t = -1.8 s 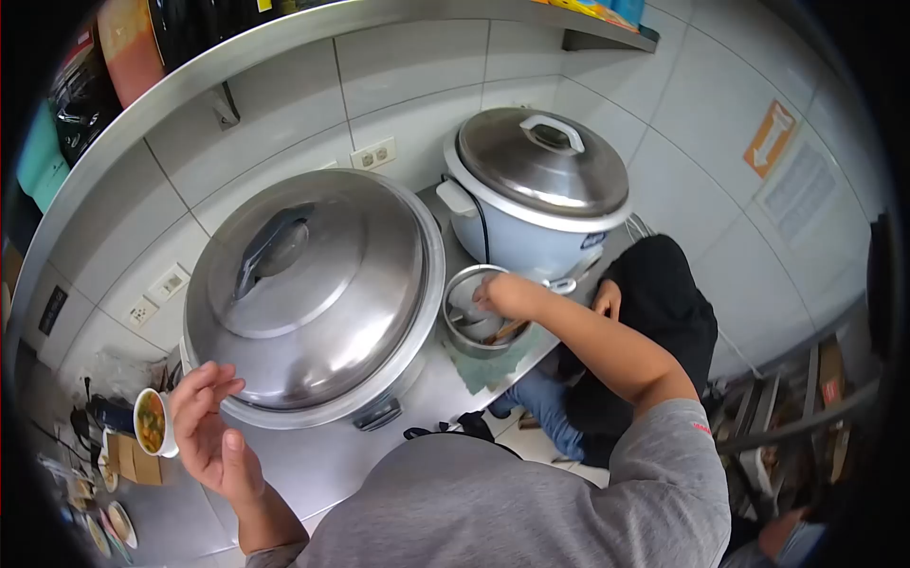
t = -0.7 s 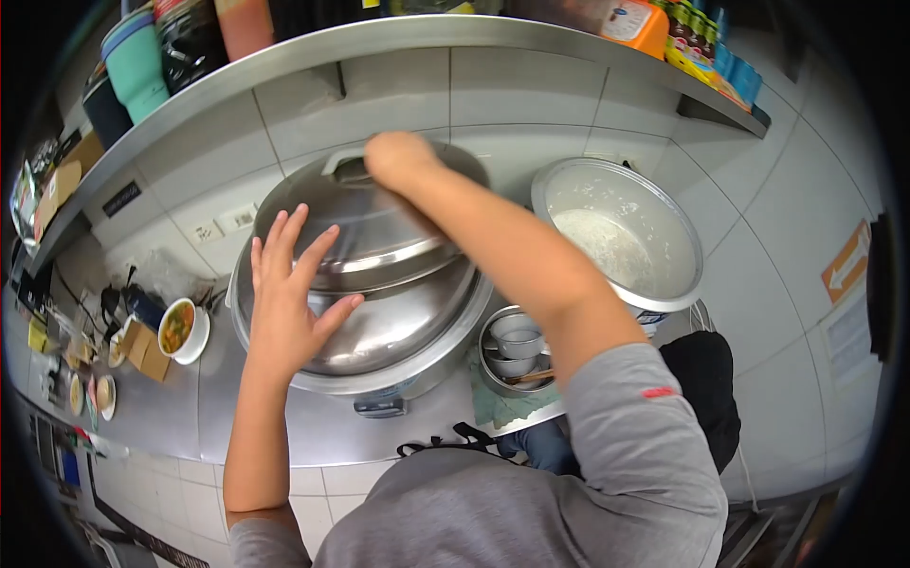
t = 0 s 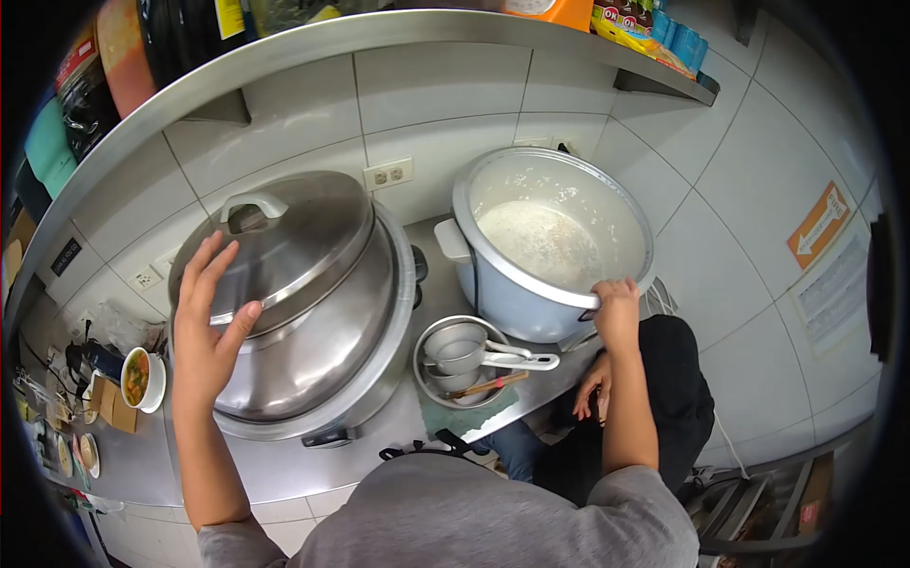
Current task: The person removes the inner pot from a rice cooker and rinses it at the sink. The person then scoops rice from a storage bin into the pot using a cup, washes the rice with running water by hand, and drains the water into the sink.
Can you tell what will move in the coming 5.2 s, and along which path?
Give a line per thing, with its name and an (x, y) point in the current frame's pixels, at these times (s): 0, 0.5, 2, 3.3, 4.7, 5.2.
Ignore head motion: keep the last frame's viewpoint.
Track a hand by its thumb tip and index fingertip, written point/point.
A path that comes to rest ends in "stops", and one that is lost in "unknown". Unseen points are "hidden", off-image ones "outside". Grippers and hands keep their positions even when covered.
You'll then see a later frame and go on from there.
metal rice cooker inner pot: (553, 227) (569, 211) hidden hidden hidden hidden
left hand: (256, 306)/(235, 247) (263, 350)/(233, 299) unknown
right hand: (606, 306)/(596, 290) (660, 199)/(658, 197) unknown

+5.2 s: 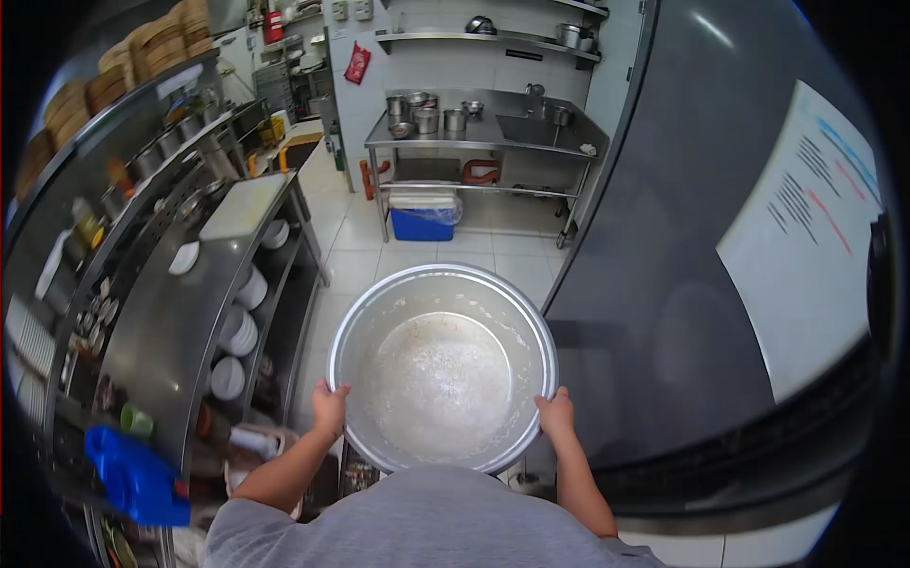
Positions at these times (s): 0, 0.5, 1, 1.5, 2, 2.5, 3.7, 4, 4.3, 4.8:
metal rice cooker inner pot: (442, 369) (455, 203) (498, 144) (503, 116) (505, 111) (499, 120) (500, 120) (500, 119) (502, 117) (505, 113)
small pale scrubbing cloth: hidden hidden hidden hidden (552, 89) (562, 109) (558, 111) (558, 111) (555, 99) (534, 86)
left hand: (346, 387)/(339, 382) (398, 218)/(393, 217) (457, 141)/(454, 141) (471, 111)/(468, 112) (475, 97)/(473, 89) stops
right hand: (537, 398)/(553, 395) (517, 213)/(529, 213) (541, 162)/(549, 166) (537, 123)/(542, 127) (551, 108)/(553, 110) (554, 117)/(554, 119) (562, 116)/(562, 117) (562, 117)/(563, 119) (557, 103)/(557, 101) (534, 89)/(533, 91)

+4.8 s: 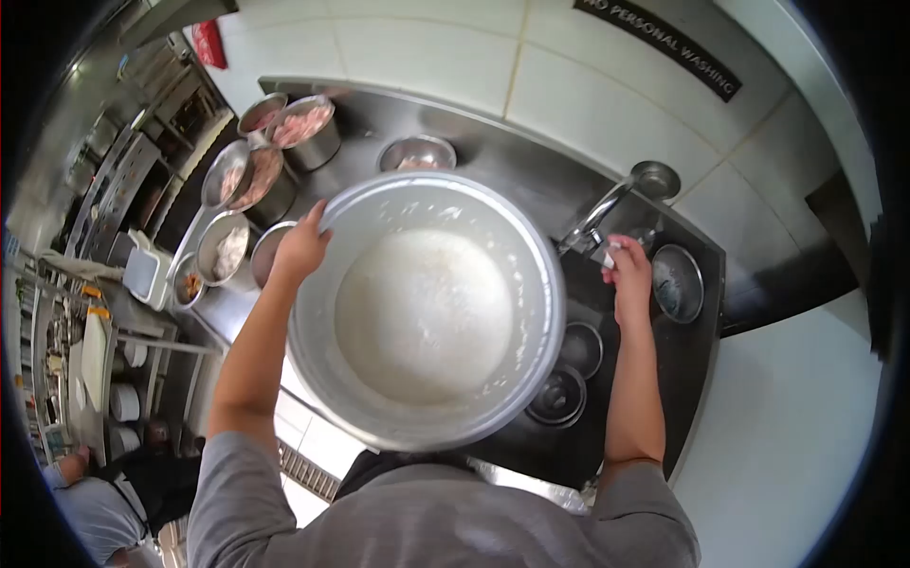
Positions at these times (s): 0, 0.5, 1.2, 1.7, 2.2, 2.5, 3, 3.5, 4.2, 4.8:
metal rice cooker inner pot: (425, 310) (442, 284) (428, 278) (434, 278) (437, 271) (438, 275) (434, 275) (428, 275) stops
small pale scrubbing cloth: (611, 258) (528, 246) (382, 286) (382, 292) hidden hidden hidden hidden hidden hidden
left hand: (327, 232)/(321, 201) (365, 197)/(364, 169) (364, 194)/(363, 170) (367, 194)/(366, 168) (366, 192)/(364, 166) (366, 192)/(364, 166) (363, 189)/(365, 164) (371, 188)/(371, 164) (374, 184)/(377, 163) (376, 188)/(378, 168)
right hand: (612, 246)/(607, 242) (535, 239)/(536, 234) (408, 295)/(402, 274) (405, 297)/(398, 283) (512, 360)/(519, 360) (369, 235)/(364, 241) (344, 260)/(334, 272) (457, 205)/(459, 199) (375, 339)/(375, 336) (411, 316)/(409, 305)

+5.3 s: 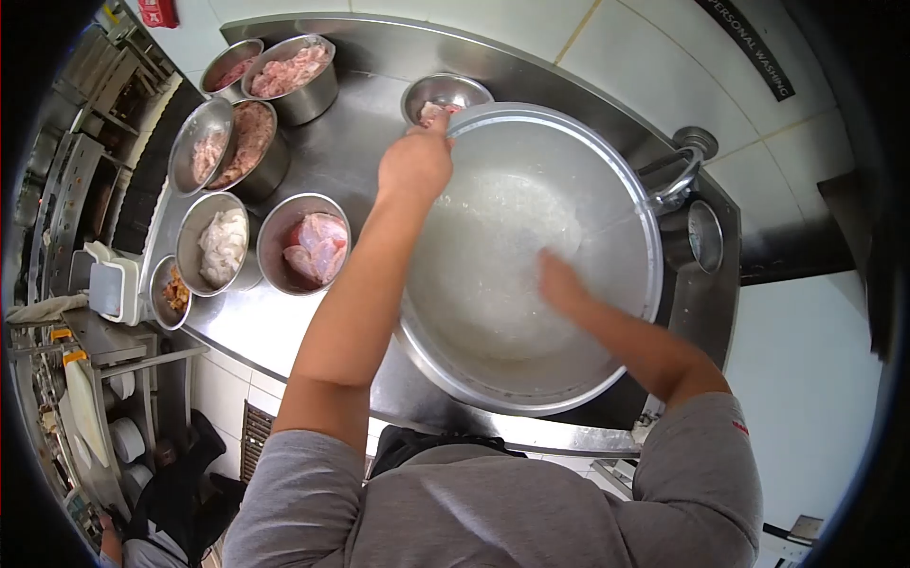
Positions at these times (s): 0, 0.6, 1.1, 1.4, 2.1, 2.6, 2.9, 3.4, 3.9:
metal rice cooker inner pot: (526, 258) (532, 264) (535, 267) (540, 270) (521, 266) stops
left hand: (448, 140)/(442, 115) (451, 143)/(445, 115) (452, 143)/(448, 117) (466, 145)/(464, 118) (460, 147)/(456, 123) (458, 148)/(452, 128) (460, 147)/(456, 128) (458, 149)/(457, 124) (453, 150)/(451, 126)
right hand: (542, 268)/(540, 256) (606, 226)/(603, 213) (562, 365)/(554, 359) (611, 281)/(614, 280) (518, 162)/(514, 161) (434, 290)/(435, 279) (552, 209)/(556, 204) (494, 234)/(489, 227) (457, 281)/(455, 276)

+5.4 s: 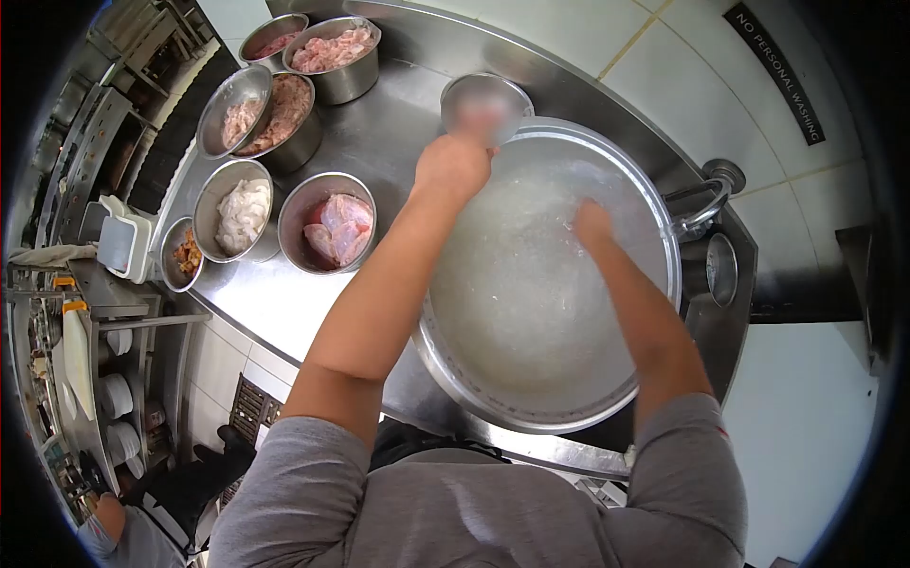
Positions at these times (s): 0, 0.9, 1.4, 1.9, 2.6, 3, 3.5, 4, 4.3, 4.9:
metal rice cooker inner pot: (546, 275) (545, 272) (552, 274) (550, 272) (550, 272) (550, 269) (549, 268) (551, 269) (552, 270) (572, 283)
right hand: (571, 224)/(577, 216) (586, 279)/(594, 269) (539, 250)/(547, 246) (546, 205)/(549, 207) (471, 209)/(468, 206) (595, 348)/(596, 345) (475, 207)/(472, 203) (554, 329)/(555, 329) (482, 257)/(480, 250) (679, 274)/(682, 269)

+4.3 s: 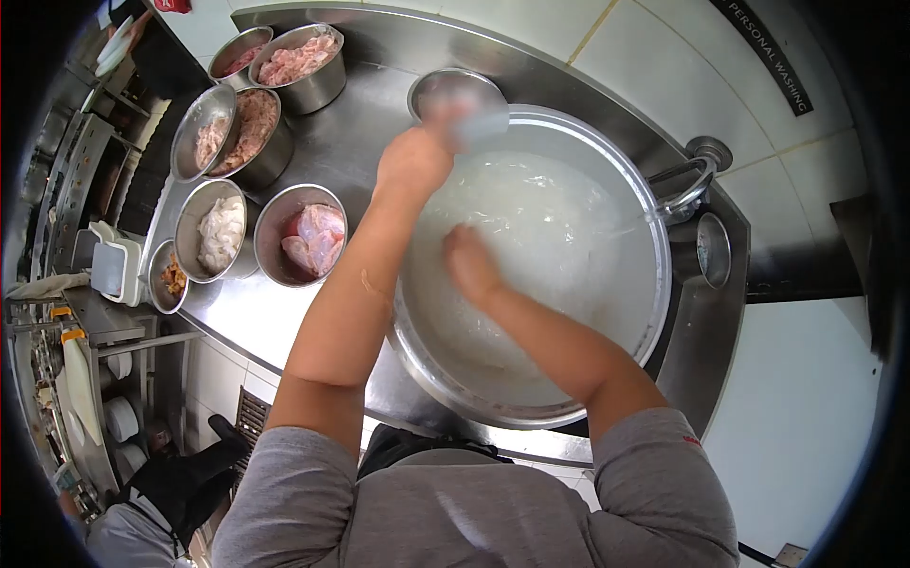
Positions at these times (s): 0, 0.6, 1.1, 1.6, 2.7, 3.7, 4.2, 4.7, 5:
metal rice cooker inner pot: (528, 266) (550, 277) (617, 304) (664, 337) (703, 378) (565, 279) (542, 269) stops
small pale scrubbing cloth: hidden hidden hidden hidden hidden hidden (475, 302) (502, 306) (502, 284)
left hand: (455, 143)/(452, 115) (468, 142)/(456, 115) (521, 177)/(488, 175) (558, 289)/(570, 295) (610, 279)/(600, 293) (489, 142)/(486, 123) (475, 131)/(475, 114) stops
right hand: (459, 256)/(457, 248) (665, 259)/(668, 254) (705, 351)/(700, 343) (761, 356)/(762, 360) (791, 414)/(789, 415) (619, 232)/(618, 227) (493, 328)/(485, 319) (531, 286)/(528, 275) (506, 273)/(502, 267)

